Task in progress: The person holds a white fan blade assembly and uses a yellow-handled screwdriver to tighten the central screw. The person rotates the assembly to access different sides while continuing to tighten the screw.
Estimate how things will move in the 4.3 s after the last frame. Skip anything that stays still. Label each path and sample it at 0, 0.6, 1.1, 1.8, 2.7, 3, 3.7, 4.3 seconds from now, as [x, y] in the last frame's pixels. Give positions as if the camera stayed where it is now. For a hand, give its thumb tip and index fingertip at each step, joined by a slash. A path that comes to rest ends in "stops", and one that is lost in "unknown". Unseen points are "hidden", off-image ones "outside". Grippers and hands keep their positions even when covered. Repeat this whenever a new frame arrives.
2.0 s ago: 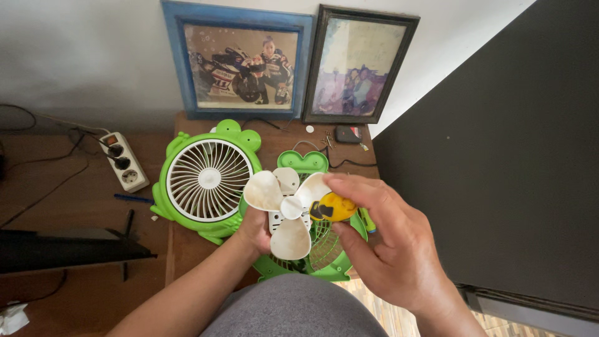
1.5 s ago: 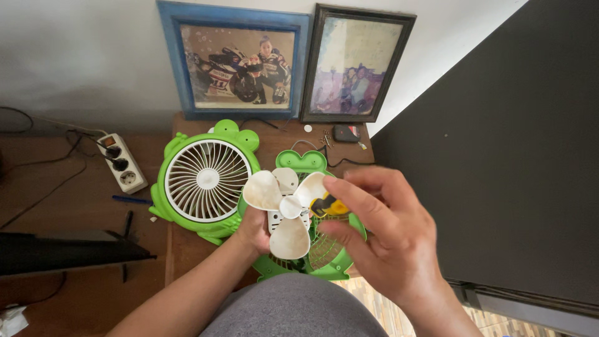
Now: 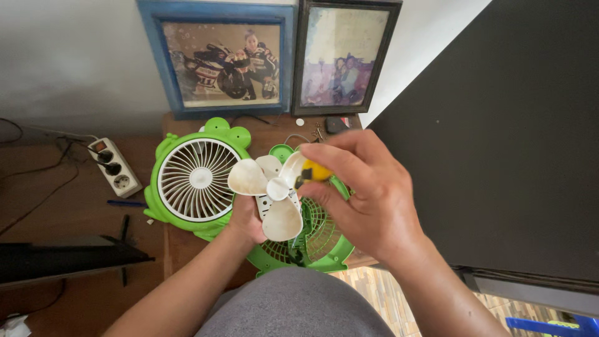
white fan blade and motor assembly: [276, 193] [276, 198] [277, 196] [274, 194] [272, 192] [270, 191] [298, 187] [315, 205]
yellow and black screwdriver: [312, 173] [313, 186] [309, 184] [307, 178] [309, 168] [303, 167] [368, 163] [374, 247]
left hand: [259, 169]/[284, 172] [261, 170]/[285, 175] [261, 170]/[288, 174] [257, 169]/[282, 172] [254, 168]/[282, 172] [250, 166]/[279, 170] [278, 175]/[298, 170] [319, 197]/[316, 187]
right hand: [307, 183]/[308, 143] [316, 201]/[313, 158] [318, 197]/[308, 157] [314, 193]/[308, 148] [311, 178]/[304, 135] [298, 182]/[295, 136] [378, 159]/[389, 132] [354, 230]/[347, 236]

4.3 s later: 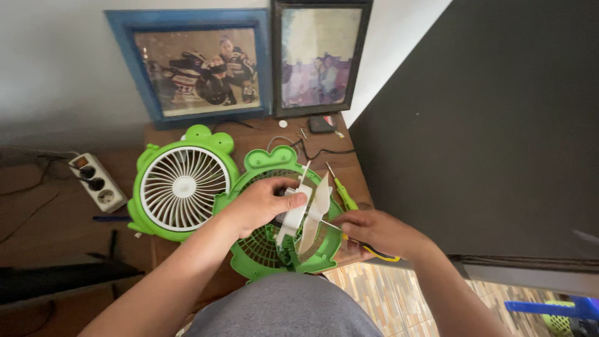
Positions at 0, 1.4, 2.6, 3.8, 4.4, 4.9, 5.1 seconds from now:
white fan blade and motor assembly: [301, 208] [303, 209] [291, 206] [293, 202] [305, 194] [301, 201] [302, 204]
yellow and black screwdriver: [363, 245] [361, 237] [352, 232] [329, 246] [325, 244] [307, 263] [301, 270]
left hand: [303, 199]/[302, 190] [304, 202]/[302, 189] [281, 173]/[304, 191] [288, 163]/[313, 194] [256, 150]/[276, 159] [298, 227]/[302, 218] [294, 221]/[300, 217]
right hand: [342, 230]/[336, 237] [331, 223]/[332, 226] [317, 206]/[314, 205] [320, 201]/[305, 205] [329, 194]/[320, 198] [322, 210]/[312, 213] [320, 216]/[308, 221]

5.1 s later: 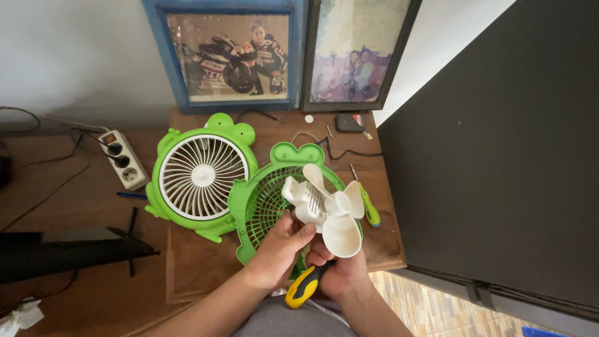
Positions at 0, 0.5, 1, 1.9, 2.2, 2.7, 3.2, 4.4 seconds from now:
white fan blade and motor assembly: [322, 206] [320, 202] [320, 202] [319, 221] [315, 227] [317, 229] [319, 232] [323, 233]
yellow and black screwdriver: [314, 273] [319, 272] [356, 275] [400, 266] [396, 265] [385, 261] [379, 266] [367, 263]
left hand: [313, 225]/[318, 220] [311, 212]/[320, 215] [304, 206]/[316, 201] [313, 231]/[310, 214] [304, 235]/[310, 224] [308, 236]/[307, 219] [311, 240]/[310, 218] [316, 242]/[309, 221]
right hand: [338, 220]/[326, 224] [335, 228]/[319, 228] [377, 245]/[360, 245] [403, 280]/[401, 251] [403, 279]/[398, 253] [390, 273]/[383, 249] [376, 274]/[380, 271] [348, 258]/[354, 258]

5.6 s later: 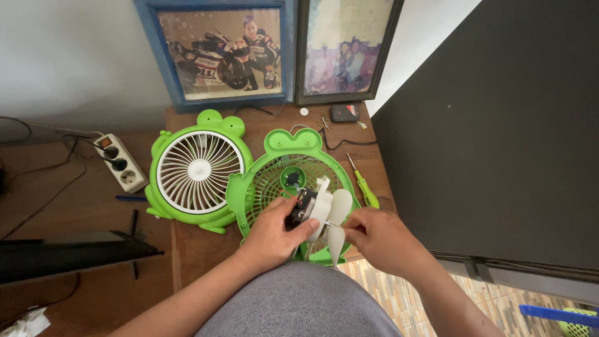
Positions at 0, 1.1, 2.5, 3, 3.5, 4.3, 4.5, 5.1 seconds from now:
white fan blade and motor assembly: [321, 214] [321, 215] [315, 208] [313, 207] [307, 206] stops
yellow and black screwdriver: [348, 231] [345, 230] [346, 221] [350, 223] [391, 252] [374, 247] [376, 247] [379, 249]
left hand: [314, 224]/[304, 204] [315, 224]/[304, 204] [309, 216]/[301, 201] [306, 214]/[300, 197] [296, 210]/[298, 203] [303, 219]/[302, 202] [304, 222]/[300, 201] [307, 222]/[302, 202]
right hand: [345, 232]/[350, 234] [346, 232]/[356, 240] [344, 221]/[350, 225] [349, 228]/[351, 229] [403, 223]/[381, 222] [386, 263]/[383, 245] [392, 261]/[385, 243] [398, 262]/[387, 245]

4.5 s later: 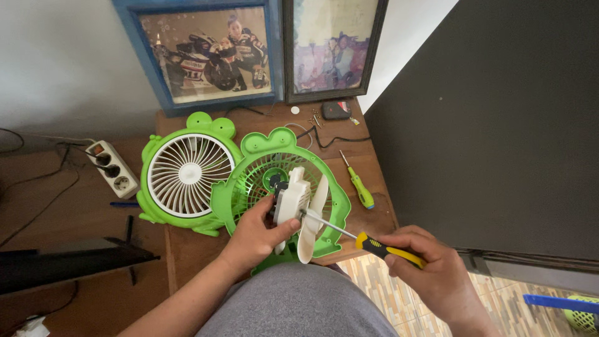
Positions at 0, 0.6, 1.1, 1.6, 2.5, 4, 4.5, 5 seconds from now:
yellow and black screwdriver: [371, 245] [374, 248] [371, 233] [369, 227] [370, 231] [339, 179] [344, 181] [408, 234]
left hand: [297, 223]/[294, 202] [299, 223]/[295, 203] [303, 224]/[290, 196] [303, 221]/[286, 194] [291, 212]/[293, 195] [297, 222]/[291, 197] [294, 221]/[289, 197] [289, 217]/[292, 199]
right hand: [386, 260]/[379, 241] [394, 260]/[382, 243] [406, 235]/[394, 226] [408, 236]/[402, 220] [395, 240]/[390, 224] [313, 209]/[332, 186] [329, 196]/[337, 190] [413, 248]/[412, 231]

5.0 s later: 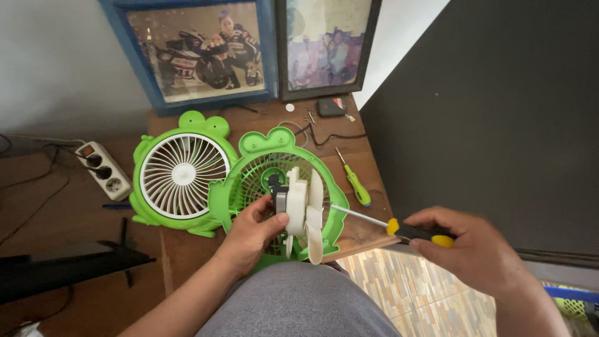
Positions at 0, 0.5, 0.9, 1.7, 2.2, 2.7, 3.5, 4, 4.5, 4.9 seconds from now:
yellow and black screwdriver: [402, 230] [381, 233] [375, 234] [374, 232] [352, 226] [346, 224] [376, 215] stops
left hand: [284, 215]/[287, 197] [285, 215]/[290, 197] [288, 217]/[291, 197] [297, 220]/[296, 199] [296, 219]/[294, 198] [297, 221]/[294, 198] [294, 210]/[295, 192] stops
right hand: [408, 244]/[407, 228] [385, 245]/[381, 227] [379, 239]/[384, 245] [357, 237]/[359, 228] [345, 228]/[351, 229] [340, 227]/[345, 229] [338, 218]/[349, 215] [335, 219]/[349, 217] [335, 215]/[347, 213] [333, 213]/[345, 215]

